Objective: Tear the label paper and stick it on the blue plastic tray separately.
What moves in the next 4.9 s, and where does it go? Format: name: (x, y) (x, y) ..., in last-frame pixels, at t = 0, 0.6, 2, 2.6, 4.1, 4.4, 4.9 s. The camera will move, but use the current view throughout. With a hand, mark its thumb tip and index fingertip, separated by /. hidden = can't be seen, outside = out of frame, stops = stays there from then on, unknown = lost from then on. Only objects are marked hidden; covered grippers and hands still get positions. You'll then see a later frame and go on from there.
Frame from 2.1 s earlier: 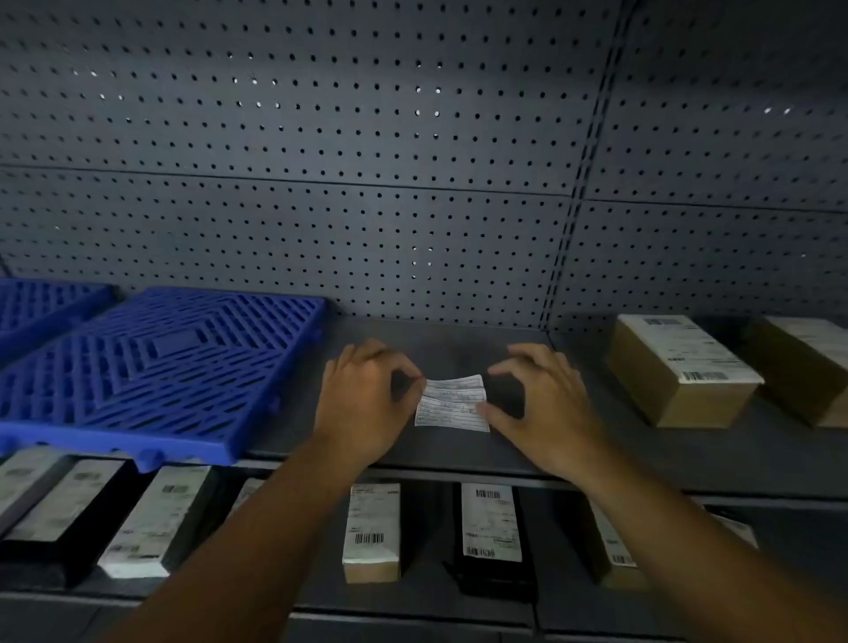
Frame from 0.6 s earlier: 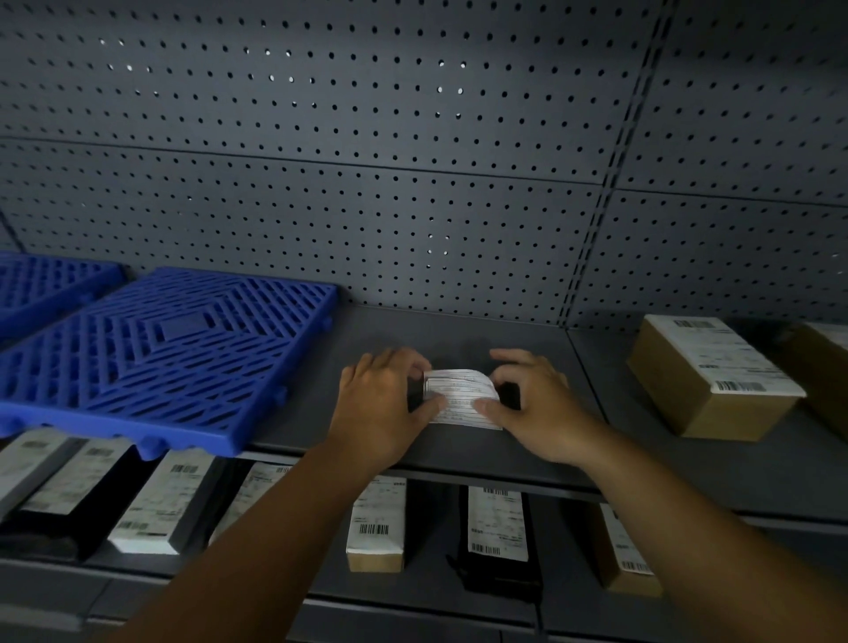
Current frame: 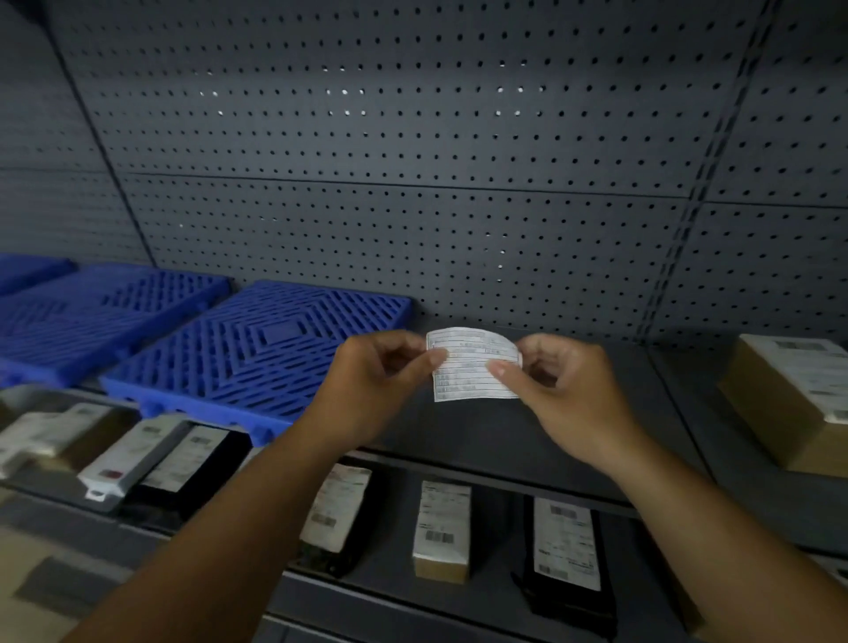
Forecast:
white paper label: (474, 374) (262, 334) (245, 375) (223, 371) stops
white paper label: hidden hidden (276, 306) (250, 321) (46, 342) stops
white paper label: hidden hidden (209, 272) (183, 285) outside outside outside
left hand: (435, 353)/(435, 360) (271, 318)/(276, 328) (210, 294)/(214, 309) (184, 309)/(185, 323) outside outside outside
right hand: (489, 366)/(494, 370) (306, 341)/(306, 341) (285, 379)/(299, 347) (234, 310)/(250, 298) (15, 306)/(34, 292) outside outside

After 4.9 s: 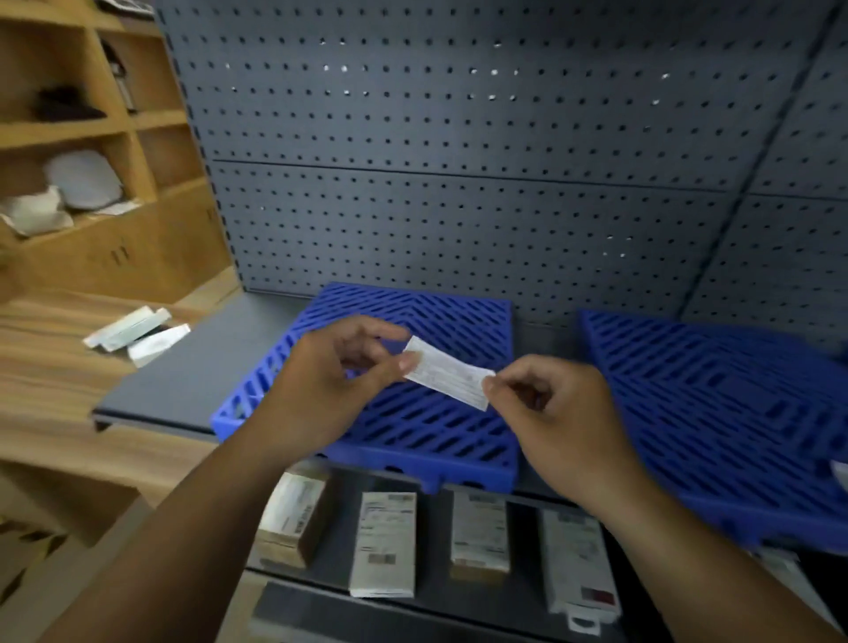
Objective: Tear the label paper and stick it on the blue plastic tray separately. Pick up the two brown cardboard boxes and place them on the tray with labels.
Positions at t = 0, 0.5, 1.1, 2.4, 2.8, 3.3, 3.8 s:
white paper label: (448, 373) (382, 413) (408, 415) stops
left hand: (413, 361)/(411, 343) (356, 406)/(361, 397) (423, 350)/(444, 338) unknown
right hand: (489, 379)/(487, 396) (416, 408)/(426, 414) (483, 376)/(487, 358) outside unknown

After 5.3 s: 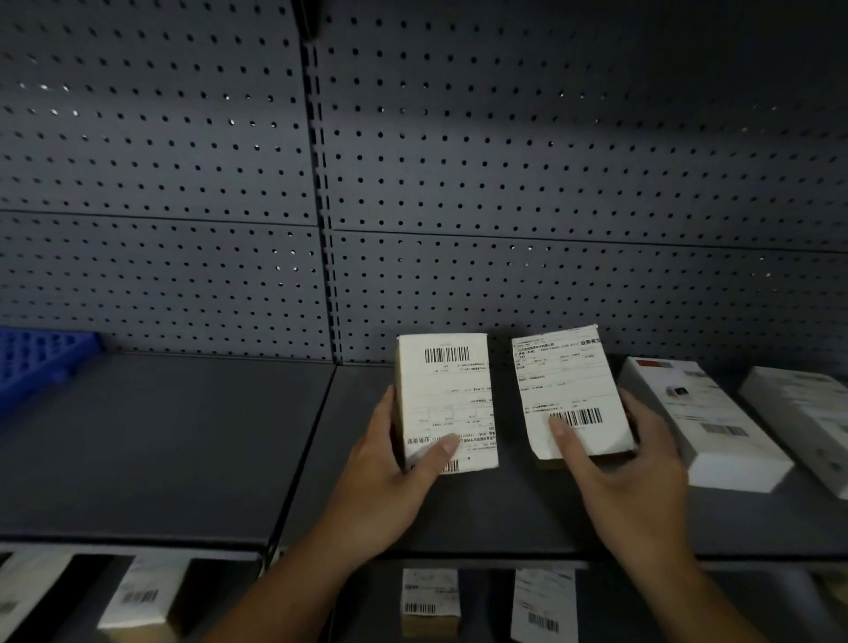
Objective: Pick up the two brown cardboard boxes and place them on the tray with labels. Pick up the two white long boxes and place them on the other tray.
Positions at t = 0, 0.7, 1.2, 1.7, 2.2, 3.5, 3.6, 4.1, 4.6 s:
larger brown cardboard box: (445, 402) (228, 377) outside outside outside outside stops
larger brown cardboard box: (571, 395) (453, 360) (93, 365) outside outside outside stops
left hand: (453, 437)/(410, 373) (180, 366)/(208, 406) outside outside outside outside outside (614, 505)/(607, 434) (776, 416)/(709, 377)
right hand: (560, 428)/(605, 386) (474, 360)/(481, 354) (41, 370)/(112, 357) outside outside outside/(81, 433) (106, 471)/(180, 470) (780, 635)/(778, 642) outside

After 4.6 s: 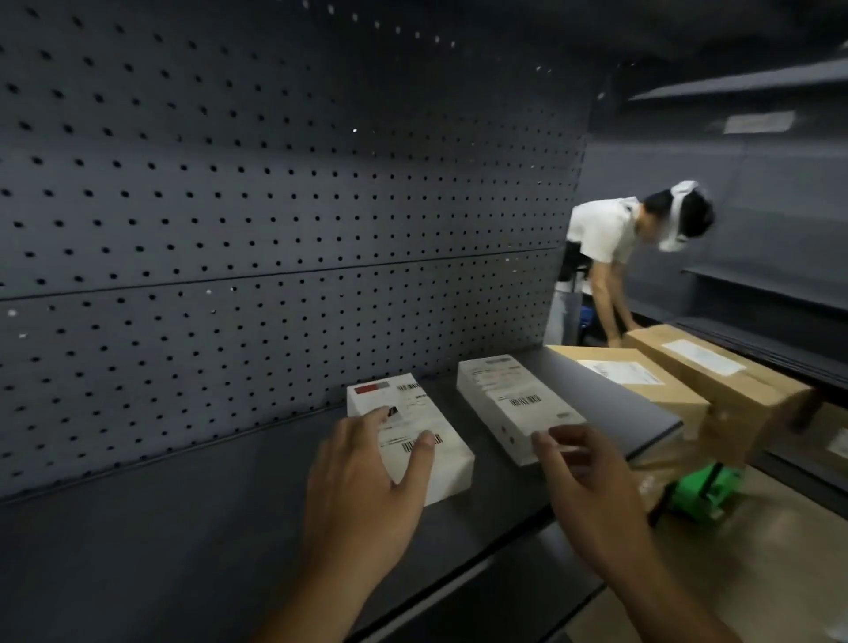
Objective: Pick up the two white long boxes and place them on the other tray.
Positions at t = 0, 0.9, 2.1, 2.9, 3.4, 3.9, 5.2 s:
long white box with red mark: (412, 435) (413, 433) outside hidden hidden hidden hidden
long white box with hang tab: (518, 404) (521, 401) (151, 516) outside hidden hidden hidden
left hand: (429, 430)/(392, 398) (457, 444)/(395, 431) outside unknown
right hand: (538, 431)/(549, 427) (517, 421)/(541, 402) (178, 561)/(216, 490) unknown

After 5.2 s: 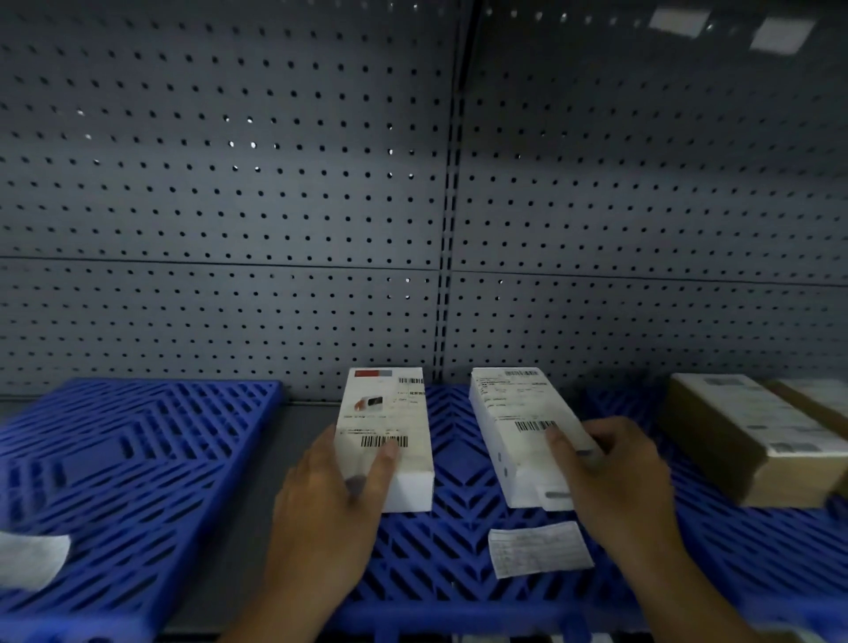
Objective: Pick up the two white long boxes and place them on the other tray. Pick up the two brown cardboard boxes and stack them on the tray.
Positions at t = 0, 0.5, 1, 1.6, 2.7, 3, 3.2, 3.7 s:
long white box with red mark: (386, 435) (402, 435) stops
long white box with hang tab: (529, 434) (526, 434) (530, 433) (511, 423) stops
left hand: (395, 437)/(364, 417) (418, 433)/(367, 422) (421, 428)/(371, 417) (254, 515)/(227, 469) outside outside outside outside
right hand: (552, 424)/(580, 428) (546, 429)/(585, 436) (551, 419)/(593, 435) (491, 449)/(517, 430) outside outside outside outside/(305, 642)

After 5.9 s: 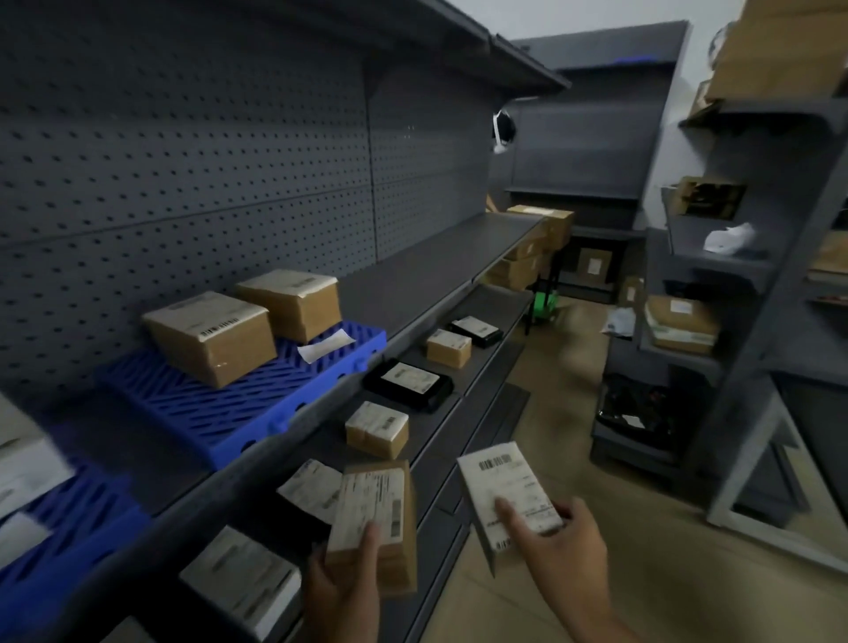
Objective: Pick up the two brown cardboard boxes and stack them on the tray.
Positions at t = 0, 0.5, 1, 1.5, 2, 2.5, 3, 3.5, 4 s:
small brown cardboard box: hidden (418, 346) (159, 201) (186, 261) (199, 257) (207, 269) (261, 245) (260, 250) (245, 256)
small brown cardboard box: hidden (498, 332) (342, 197) (293, 239) (295, 245) stops

